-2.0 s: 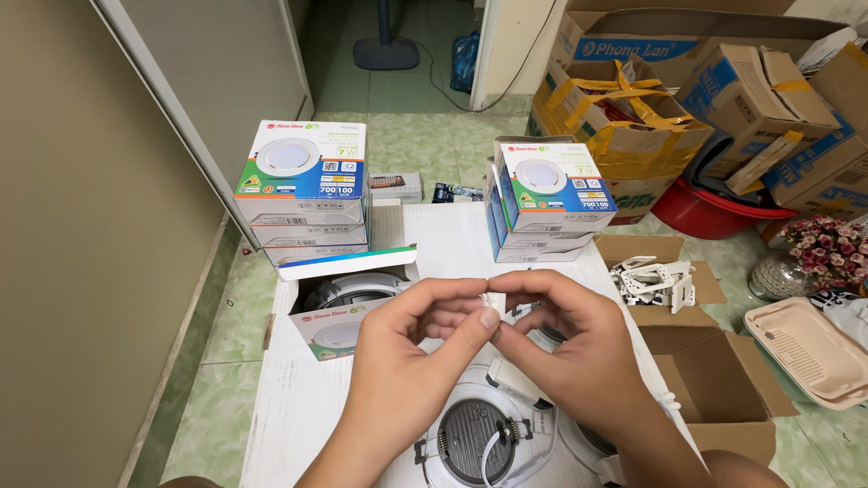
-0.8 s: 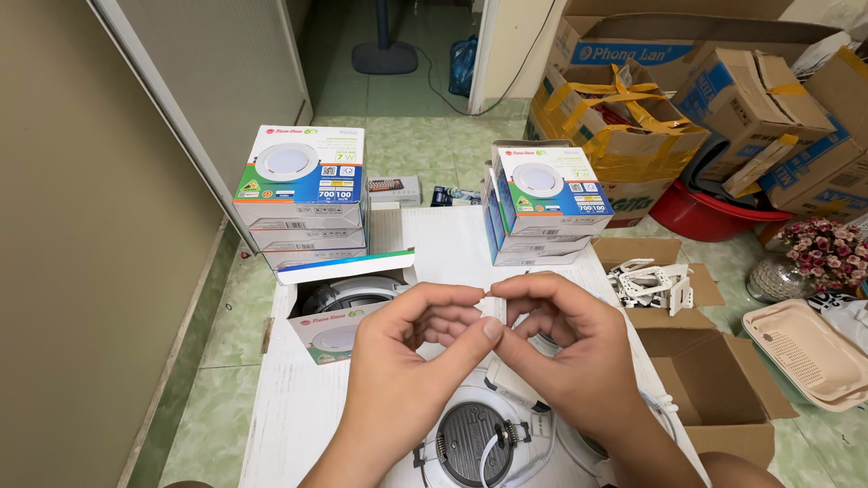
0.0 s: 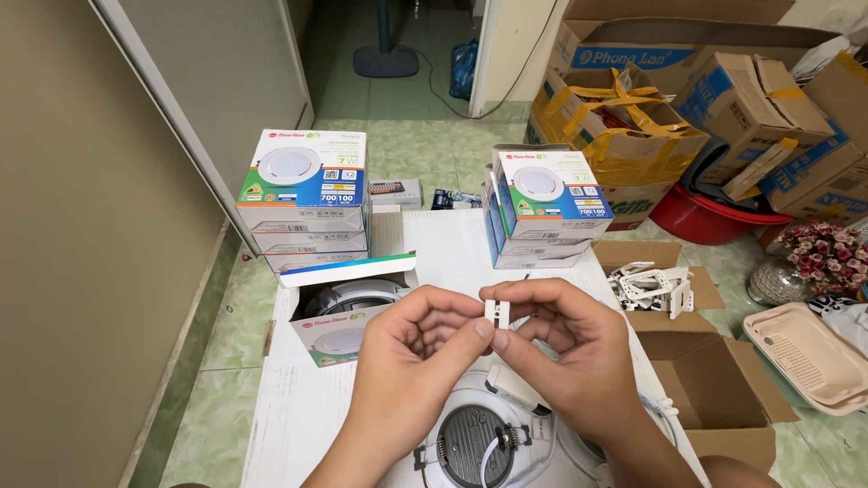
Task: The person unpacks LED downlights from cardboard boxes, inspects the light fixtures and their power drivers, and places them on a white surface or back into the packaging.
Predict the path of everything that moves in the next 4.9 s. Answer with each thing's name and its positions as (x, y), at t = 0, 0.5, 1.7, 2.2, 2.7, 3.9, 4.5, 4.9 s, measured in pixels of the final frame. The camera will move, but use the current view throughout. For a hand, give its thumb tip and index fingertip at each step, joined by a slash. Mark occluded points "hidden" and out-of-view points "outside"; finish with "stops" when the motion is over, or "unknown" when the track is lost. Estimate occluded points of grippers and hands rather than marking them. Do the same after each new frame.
small white wire connector: (496, 313) (498, 315) (496, 319) (491, 316) (447, 358) hidden hidden hidden
LED downlight retail box: (345, 316) (345, 316) (345, 316) (361, 311) (380, 330) (389, 315) (397, 322) (390, 323)
left hand: (489, 326)/(484, 315) (498, 331)/(482, 311) (483, 330)/(484, 318) (319, 296)/(316, 238) (333, 308)/(348, 314) (337, 293)/(357, 289) (359, 320)/(363, 289) (354, 315)/(361, 293)
right hand: (492, 336)/(497, 298) (492, 336)/(493, 300) (488, 344)/(498, 304) (488, 337)/(493, 303) (451, 372)/(438, 347) (386, 349)/(357, 313) (468, 290)/(447, 255) (447, 301)/(435, 282)

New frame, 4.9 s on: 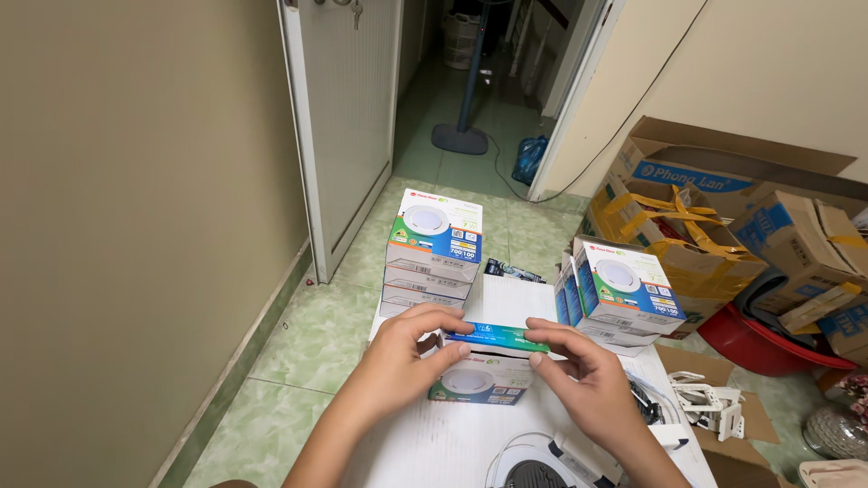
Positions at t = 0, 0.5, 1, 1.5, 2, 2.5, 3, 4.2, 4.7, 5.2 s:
LED downlight retail box: (486, 365) (487, 363) (504, 355) (509, 313) (508, 304) (519, 295) stops
round LED downlight with wired driver: (533, 474) (533, 474) (533, 474) (533, 474) (533, 474) (533, 474) outside (558, 408) (543, 368) (560, 347)
left hand: (465, 349)/(471, 333) (461, 370)/(468, 336) (470, 344)/(452, 307) (470, 370)/(460, 353) (461, 394)/(452, 367) (479, 402)/(474, 376) outside/(559, 474) (524, 368)/(570, 382) (493, 330)/(553, 340) (540, 356)/(536, 328)
right hand: (535, 358)/(524, 340) (526, 384)/(529, 341) (531, 380)/(530, 355) (545, 309)/(552, 313) (533, 329)/(545, 310) (673, 389)/(657, 374) outside (571, 465)/(588, 398) (572, 367)/(562, 354) (578, 376)/(584, 358)

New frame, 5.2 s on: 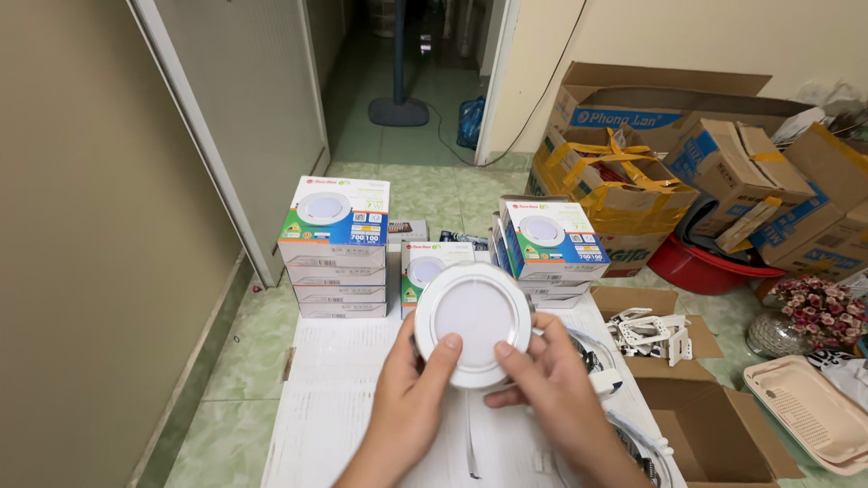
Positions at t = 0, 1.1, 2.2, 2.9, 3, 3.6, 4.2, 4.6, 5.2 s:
round LED downlight with wired driver: (472, 324) (505, 325) (507, 319) (511, 318) (509, 320) (504, 312) (512, 317) (517, 327) (505, 352)
left hand: (452, 338)/(451, 307) (458, 342)/(452, 293) (452, 342)/(444, 293) (460, 344)/(442, 289) (455, 341)/(446, 313) (455, 334)/(451, 341) (459, 338)/(453, 319) (460, 345)/(452, 309) (469, 354)/(475, 316)
right hand: (501, 348)/(509, 326) (550, 347)/(556, 323) (555, 362)/(561, 308) (562, 333)/(560, 294) (563, 332)/(557, 301) (566, 319)/(553, 331) (562, 332)/(556, 314) (562, 347)/(568, 306) (489, 376)/(495, 342)

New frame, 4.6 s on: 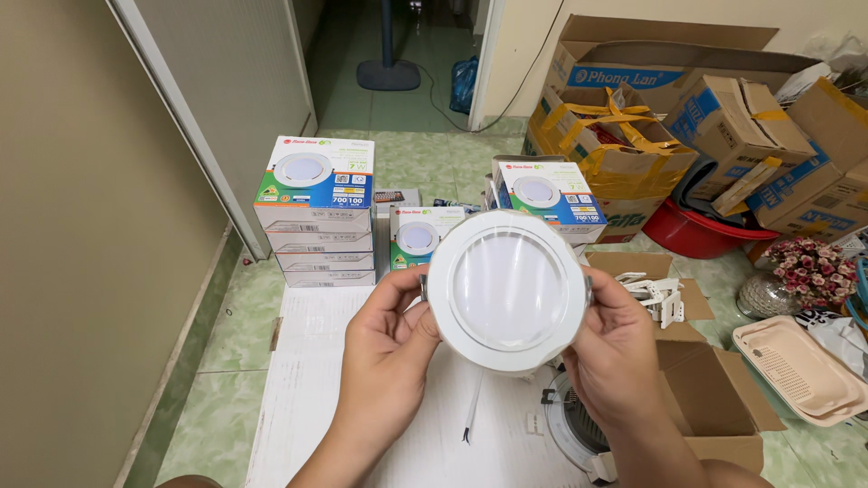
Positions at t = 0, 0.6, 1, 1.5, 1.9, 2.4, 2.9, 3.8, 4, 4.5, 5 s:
round LED downlight with wired driver: (506, 289) (493, 314) (505, 334) (515, 296) (517, 291) (506, 327) (517, 316) (481, 279) (477, 281) (496, 262) (495, 262)
left hand: (446, 309)/(438, 272) (452, 317)/(459, 276) (476, 336)/(482, 295) (448, 312)/(449, 273) (448, 312)/(442, 276) (507, 350)/(471, 294) (492, 341)/(454, 290) (442, 300)/(411, 278) (441, 296)/(409, 278) (450, 310)/(414, 246) (449, 310)/(412, 251)
right hand: (553, 309)/(560, 268) (478, 340)/(484, 306) (473, 355)/(468, 309) (526, 315)/(547, 257) (568, 307)/(580, 261) (560, 337)/(555, 301) (593, 321)/(582, 289) (537, 303)/(532, 291) (528, 302)/(522, 288) (542, 320)/(562, 268) (547, 319)/(563, 253)

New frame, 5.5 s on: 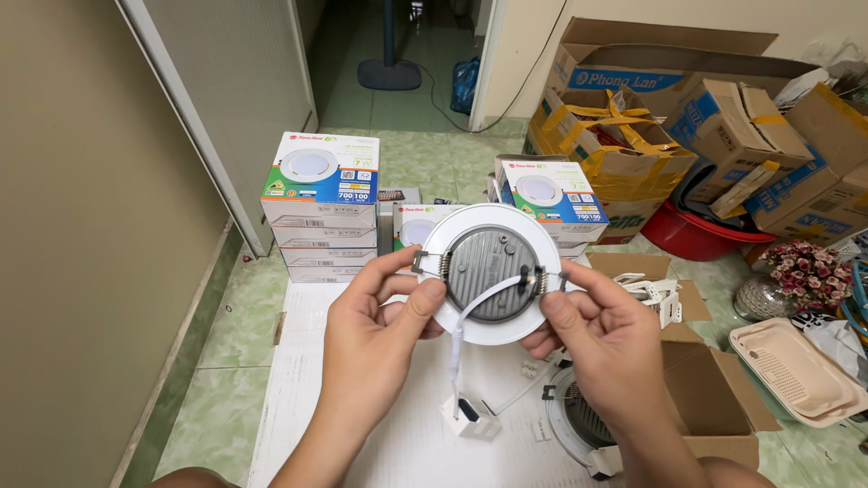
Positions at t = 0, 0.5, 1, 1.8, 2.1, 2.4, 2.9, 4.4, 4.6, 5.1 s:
round LED downlight with wired driver: (490, 274) (489, 286) (490, 285) (500, 263) (509, 269) (524, 287) (510, 274) (508, 290) (581, 259) (497, 266)
left hand: (434, 286)/(422, 253) (439, 289)/(430, 254) (441, 286)/(434, 268) (452, 297)/(451, 278) (509, 343)/(482, 284) (542, 368)/(522, 308) (490, 330)/(470, 304) (451, 314)/(463, 317) (440, 409)/(502, 392) outside/(539, 469)
right hand: (549, 301)/(550, 260) (553, 287)/(542, 250) (556, 284)/(539, 260) (549, 297)/(538, 302) (524, 308)/(501, 293) (512, 315)/(493, 317) (523, 311)/(515, 303) (549, 381)/(559, 383) (624, 318)/(632, 318) (533, 297)/(531, 302)

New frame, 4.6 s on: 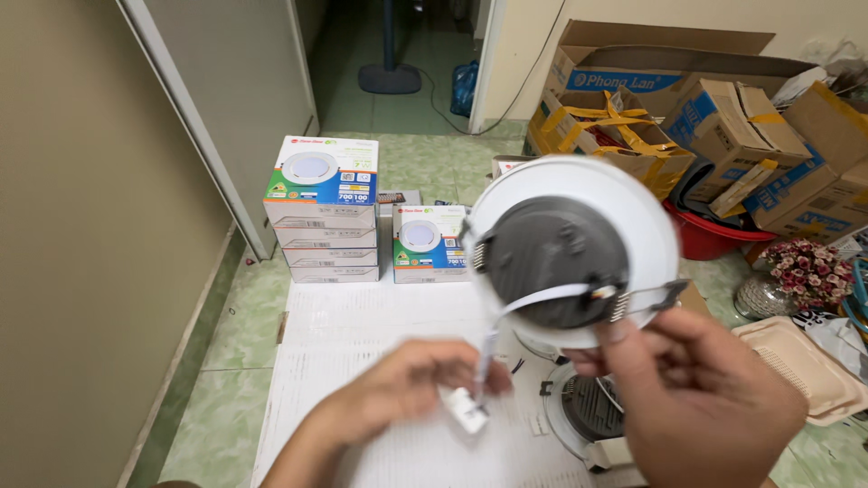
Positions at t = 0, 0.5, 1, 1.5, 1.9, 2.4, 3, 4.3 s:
round LED downlight with wired driver: (567, 253) (489, 262) (396, 344) (402, 367) (394, 377) (392, 376) (394, 372) (392, 407)
left hand: (433, 395)/(494, 381) outside/(528, 452) (507, 483)/(536, 426) (509, 466)/(517, 409) (486, 427)/(481, 379) outside/(526, 456) outside/(529, 460) (447, 406)/(434, 348)
right hand: (607, 308)/(616, 308) (526, 293)/(525, 297) (436, 357)/(444, 347) (437, 380)/(446, 360) (433, 404)/(436, 351) (563, 407)/(544, 380) outside/(543, 461) (452, 397)/(418, 382)

